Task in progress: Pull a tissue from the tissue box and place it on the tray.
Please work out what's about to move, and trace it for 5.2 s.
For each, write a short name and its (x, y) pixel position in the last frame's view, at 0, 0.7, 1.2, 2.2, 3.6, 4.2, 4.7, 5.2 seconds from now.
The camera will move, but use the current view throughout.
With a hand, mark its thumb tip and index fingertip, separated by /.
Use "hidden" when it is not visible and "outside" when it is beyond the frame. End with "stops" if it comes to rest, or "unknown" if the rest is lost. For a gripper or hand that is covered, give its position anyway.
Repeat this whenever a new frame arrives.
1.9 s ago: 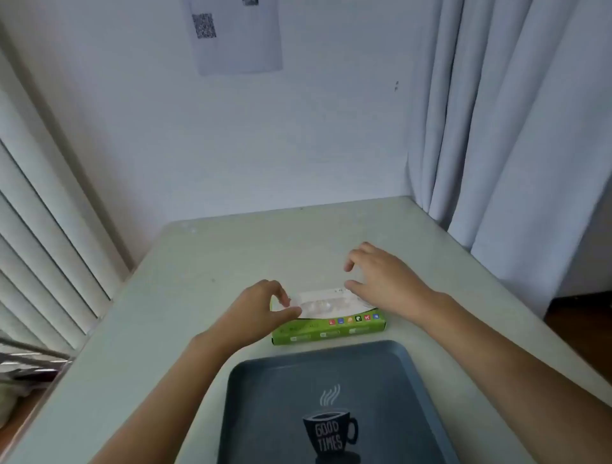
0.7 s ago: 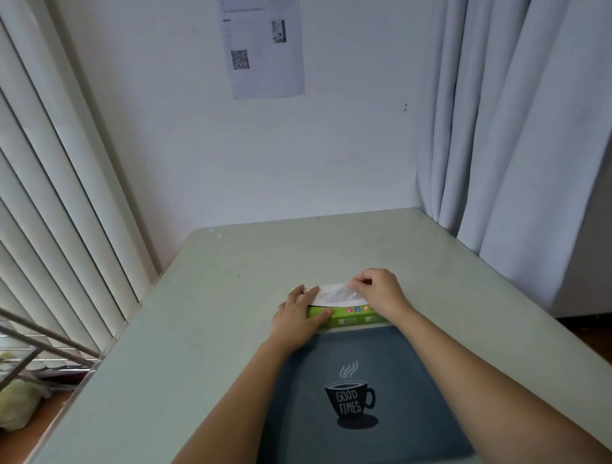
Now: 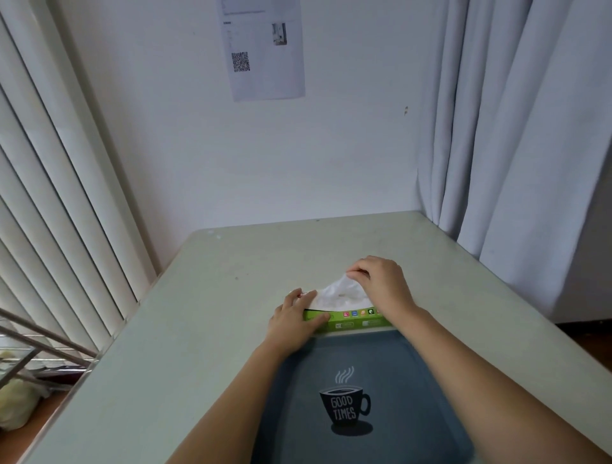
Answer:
clear plastic glove: (339, 289) (356, 240) (384, 337) (341, 444) (336, 402) (341, 410) stops
left hand: (326, 313)/(314, 290) (326, 316)/(313, 293) (414, 350)/(376, 269) (360, 411)/(341, 418) (379, 440)/(356, 361) (312, 460)/(308, 368) (294, 348)/(279, 310) (328, 310)/(301, 287)
right hand: (351, 271)/(348, 274) (395, 211)/(391, 216) (377, 250)/(379, 272) (387, 407)/(369, 377) (360, 386)/(344, 352) (376, 454)/(369, 364) (371, 331)/(373, 310) (347, 308)/(345, 294)

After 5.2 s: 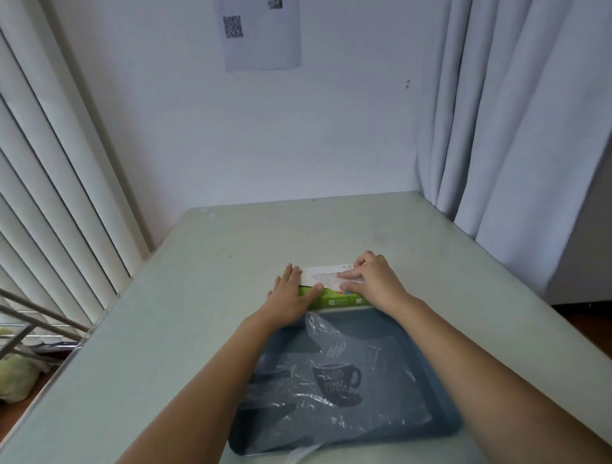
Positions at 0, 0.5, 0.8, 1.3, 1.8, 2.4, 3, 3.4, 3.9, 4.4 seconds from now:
clear plastic glove: hidden (334, 277) (339, 271) (357, 243) (392, 286) (358, 324) (329, 371) (321, 369) (329, 371) (328, 376)
left hand: (321, 286)/(295, 265) (321, 292)/(304, 266) (321, 293)/(307, 267) (322, 292)/(305, 267) (390, 251)/(386, 260) (336, 281)/(339, 306) (291, 357)/(283, 358) (252, 316)/(251, 307) (359, 369)/(348, 328) (380, 400)/(347, 331)
right hand: (341, 285)/(338, 271) (348, 271)/(348, 275) (352, 261)/(353, 264) (392, 198)/(391, 205) (386, 213)/(391, 225) (406, 287)/(371, 294) (381, 332)/(372, 334) (374, 340)/(372, 340) (372, 349)/(369, 344) (348, 357)/(335, 327)

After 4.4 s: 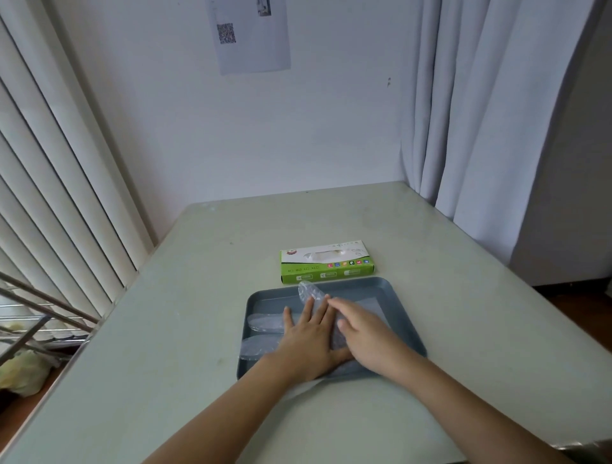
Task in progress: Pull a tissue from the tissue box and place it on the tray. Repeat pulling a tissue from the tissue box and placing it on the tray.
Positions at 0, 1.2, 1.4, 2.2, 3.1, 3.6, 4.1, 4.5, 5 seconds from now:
clear plastic glove: (320, 335) (327, 351) stops
clear plastic glove: hidden hidden hidden (327, 258) (330, 252) (342, 224) (359, 261) (367, 289) (348, 295)
left hand: (363, 347)/(336, 298) (270, 340)/(273, 297) (270, 276)/(261, 256) (316, 269)/(303, 246) (316, 269)/(303, 247) (317, 269)/(305, 249) (379, 243)/(365, 221) (333, 271)/(351, 258) (345, 264)/(342, 243)
right hand: (336, 316)/(325, 293) (339, 263)/(342, 251) (331, 256)/(334, 260) (336, 247)/(342, 257) (337, 242)/(355, 249) (353, 180)/(350, 201) (341, 192)/(359, 229) (353, 267)/(346, 236) (335, 238)/(347, 242)

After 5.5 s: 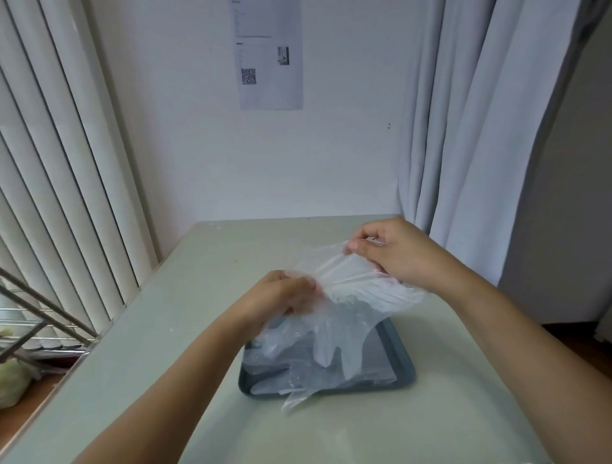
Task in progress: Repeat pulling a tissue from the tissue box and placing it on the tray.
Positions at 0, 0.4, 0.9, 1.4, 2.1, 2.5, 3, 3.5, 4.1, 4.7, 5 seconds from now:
clear plastic glove: (337, 301) (317, 343) (316, 355) (323, 354) (324, 352) (323, 356) stops
clear plastic glove: hidden hidden hidden hidden hidden hidden hidden (322, 278) (327, 274) (328, 274) (335, 272)
left hand: (314, 284)/(323, 296) (298, 321)/(292, 330) (271, 307)/(262, 302) (343, 351)/(331, 317) (337, 382)/(314, 320) (303, 369)/(294, 328) (300, 281)/(296, 266) (307, 289)/(304, 274) (299, 287)/(301, 275) stops
right hand: (349, 241)/(347, 254) (349, 303)/(355, 312) (352, 318)/(359, 328) (360, 319)/(361, 325) (334, 367)/(344, 323) (337, 355)/(356, 336) (331, 278)/(335, 263) (332, 273)/(331, 272) (333, 264)/(340, 252) (341, 269)/(347, 271) (348, 251)/(349, 275)

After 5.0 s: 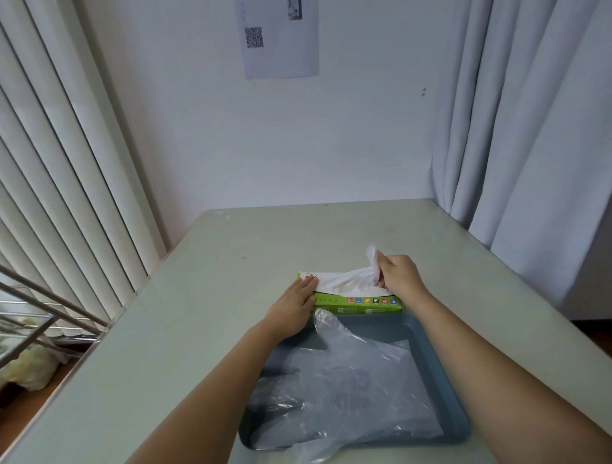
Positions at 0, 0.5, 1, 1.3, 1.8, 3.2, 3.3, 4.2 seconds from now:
clear plastic glove: (359, 275) (357, 278) (341, 276) (348, 269) (348, 279) (370, 243) (377, 250) (360, 316)
left hand: (311, 293)/(314, 276) (315, 293)/(318, 277) (333, 295)/(319, 271) (333, 295)/(319, 272) (343, 265)/(329, 274) (323, 292)/(345, 292) (312, 283)/(336, 283) (330, 279)/(316, 302)
right hand: (375, 249)/(376, 279) (375, 290)/(373, 274) (341, 274)/(342, 273) (348, 264)/(350, 257) (337, 279)/(344, 275) (393, 193)/(390, 206) (393, 183)/(397, 201) (364, 262)/(386, 279)

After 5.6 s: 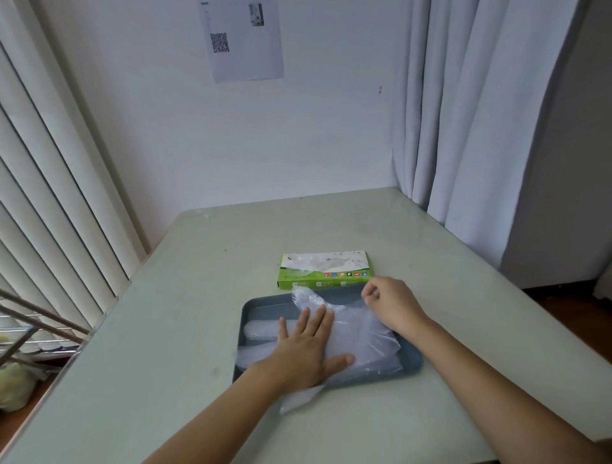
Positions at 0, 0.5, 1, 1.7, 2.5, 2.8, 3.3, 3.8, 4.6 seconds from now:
clear plastic glove: (316, 263) (316, 263) (316, 263) (316, 263) (327, 244) (328, 239) (340, 245) (341, 253) (333, 245)
left hand: (350, 355)/(330, 308) (346, 367)/(315, 308) (296, 380)/(285, 321) (297, 281)/(289, 258) (297, 273)/(291, 260) (298, 273)/(291, 259) (341, 240)/(323, 233) (318, 241)/(325, 233) (301, 231)/(307, 226)
right hand: (373, 295)/(364, 299) (327, 346)/(327, 309) (338, 342)/(360, 314) (314, 274)/(313, 252) (337, 227)/(334, 231) (334, 214)/(333, 218) (337, 215)/(345, 219) (348, 238)/(352, 238) (369, 233)/(367, 233)

